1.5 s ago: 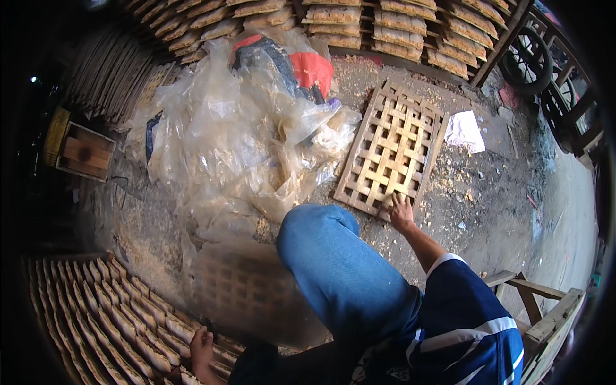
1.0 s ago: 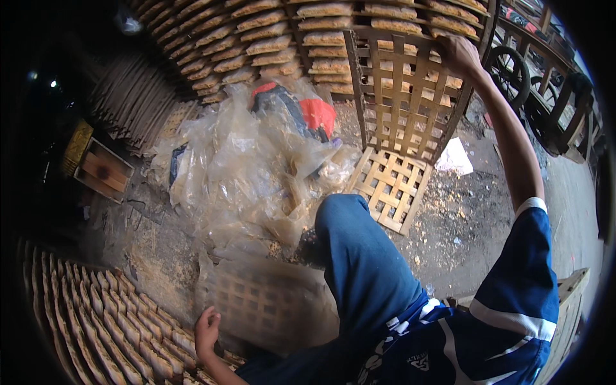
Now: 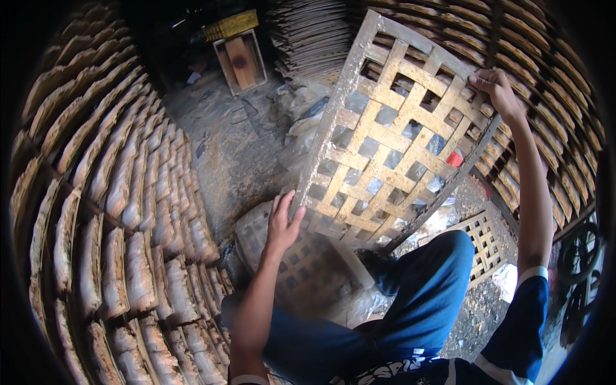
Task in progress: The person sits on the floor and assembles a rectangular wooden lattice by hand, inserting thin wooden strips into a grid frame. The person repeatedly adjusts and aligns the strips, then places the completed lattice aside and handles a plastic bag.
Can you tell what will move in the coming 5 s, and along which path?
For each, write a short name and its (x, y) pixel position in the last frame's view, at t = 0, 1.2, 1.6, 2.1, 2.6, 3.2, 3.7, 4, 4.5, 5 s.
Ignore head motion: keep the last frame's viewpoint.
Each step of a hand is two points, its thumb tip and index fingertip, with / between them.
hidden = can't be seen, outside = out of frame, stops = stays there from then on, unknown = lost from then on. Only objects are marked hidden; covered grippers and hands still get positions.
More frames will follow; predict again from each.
woven bamboo lattice tray: (393, 140) (294, 154) (293, 149) (298, 144) (290, 138) (294, 143) (293, 152) (302, 151) (308, 151) (315, 157)
left hand: (302, 207)/(293, 193) (244, 220)/(250, 226) (246, 218)/(255, 226) (251, 213)/(259, 218) (250, 209)/(259, 214) (247, 210)/(259, 211) (254, 205)/(268, 215) (258, 206)/(272, 215) (266, 201)/(280, 205) (276, 204)/(291, 210)
right hand: (469, 76)/(470, 83) (368, 183)/(367, 166) (369, 175)/(368, 161) (373, 177)/(374, 174) (422, 156)/(425, 148) (368, 162)/(365, 166) (395, 159)/(390, 153) (390, 142)/(393, 130) (295, 228)/(289, 215) (304, 235)/(301, 226)

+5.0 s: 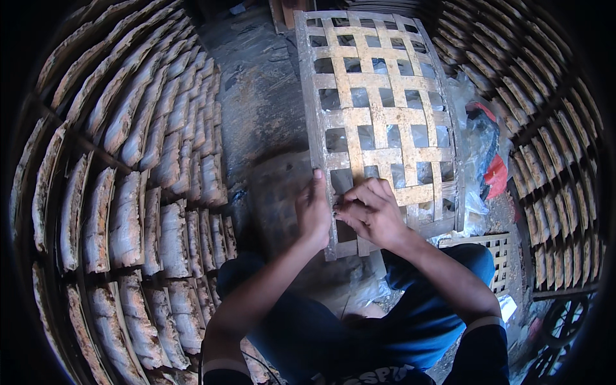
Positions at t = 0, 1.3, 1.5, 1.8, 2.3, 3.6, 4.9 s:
woven bamboo lattice tray: (381, 125) (408, 127) (413, 157) (401, 195) (415, 190) (367, 134) (388, 114)
left hand: (315, 170)/(331, 181) (330, 140)/(332, 164) (329, 157)/(326, 178) (337, 184)/(321, 202) (335, 191)/(329, 206) (248, 180)/(265, 200) (267, 196)/(282, 211)
right hand: (342, 220)/(342, 209) (360, 233)/(352, 184) (353, 232)/(340, 191) (461, 137)/(482, 118) (463, 144)/(480, 123) (496, 147)/(503, 144) (474, 139)/(470, 148)

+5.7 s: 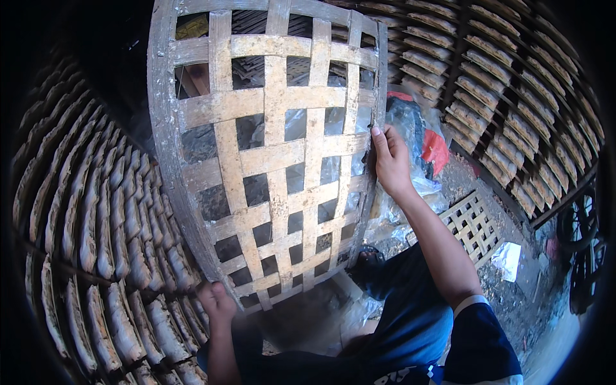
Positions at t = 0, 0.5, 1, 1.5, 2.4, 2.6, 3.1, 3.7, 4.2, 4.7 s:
woven bamboo lattice tray: (277, 154) (286, 157) (293, 156) (302, 167) (326, 200) (331, 200) (332, 196) (326, 192) (324, 188) (323, 181)
left hand: (215, 285)/(228, 282) (223, 284)/(233, 282) (225, 283)/(236, 281) (231, 276)/(240, 280) (247, 254)/(253, 270) (248, 255)/(254, 270) (249, 251)/(254, 268) (240, 252)/(251, 266) (239, 252)/(249, 268) (239, 256)/(246, 270)
right hand: (374, 129)/(370, 132) (383, 122)/(378, 142) (394, 120)/(388, 122) (393, 119)/(386, 140) (402, 135)/(395, 139) (395, 140)/(394, 142) (398, 139)/(396, 137) (396, 141)/(393, 136) (394, 154)/(392, 128) (397, 145)/(393, 122)

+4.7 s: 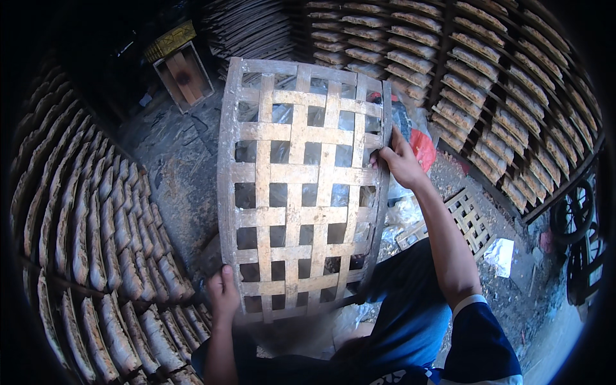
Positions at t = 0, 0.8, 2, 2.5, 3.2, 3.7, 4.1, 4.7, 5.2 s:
woven bamboo lattice tray: (304, 188) (307, 186) (310, 184) (311, 191) (303, 193) (268, 189) (275, 189) (267, 194) (248, 189)
left hand: (225, 266)/(233, 279) (228, 267)/(233, 282) (229, 267)/(235, 277) (230, 264)/(235, 274) (226, 265)/(236, 279) (208, 265)/(230, 275) (215, 270)/(227, 286) (208, 267)/(222, 286) (196, 263)/(218, 271)
right hand: (379, 148)/(374, 124) (380, 130)/(380, 131) (388, 131)/(386, 124) (389, 128)/(386, 127) (364, 143)/(371, 134) (303, 205)/(296, 188) (294, 208)/(298, 196) (323, 167)/(330, 163) (310, 212)/(311, 195)

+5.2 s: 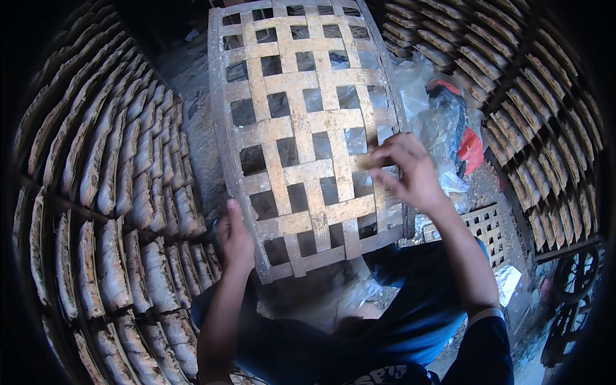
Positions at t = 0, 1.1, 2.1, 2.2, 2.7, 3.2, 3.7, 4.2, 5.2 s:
woven bamboo lattice tray: (308, 133) (278, 107) (283, 114) (285, 116) (279, 116) (272, 121) (269, 119) (277, 111) (320, 116)
left hand: (227, 200)/(250, 213) (216, 204)/(243, 218) (210, 204)/(231, 224) (211, 204)/(235, 220) (195, 205)/(225, 214) (196, 210)/(224, 210) (198, 207)/(228, 217) (201, 208)/(226, 221) (219, 183)/(242, 203)
right hand: (374, 174)/(380, 156) (331, 178)/(339, 171) (427, 119)/(433, 111) (432, 121)/(439, 112) (381, 158)/(376, 121) (381, 138)/(375, 125) (369, 122)/(372, 125) (375, 149)/(365, 132) (399, 80)/(389, 85)

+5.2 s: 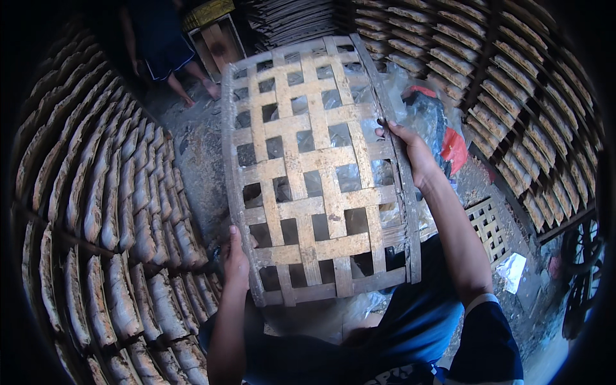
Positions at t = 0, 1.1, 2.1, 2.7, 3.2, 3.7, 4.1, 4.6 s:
woven bamboo lattice tray: (318, 164) (335, 189) (350, 185) (352, 183) (348, 180) (342, 179) (327, 177) (315, 171)
left hand: (229, 226)/(251, 242) (260, 194)/(216, 168) (232, 223)/(250, 232) (248, 225)/(269, 233) (258, 227)/(276, 235) (261, 224)/(278, 232) (220, 218)/(240, 228) (208, 217)/(226, 224)
right hand: (388, 126)/(379, 129) (363, 171)/(372, 148) (375, 125)/(385, 115) (358, 141)/(363, 136) (345, 148)/(351, 143) (338, 149)/(345, 147) (414, 119)/(417, 119) (432, 127)/(438, 117)

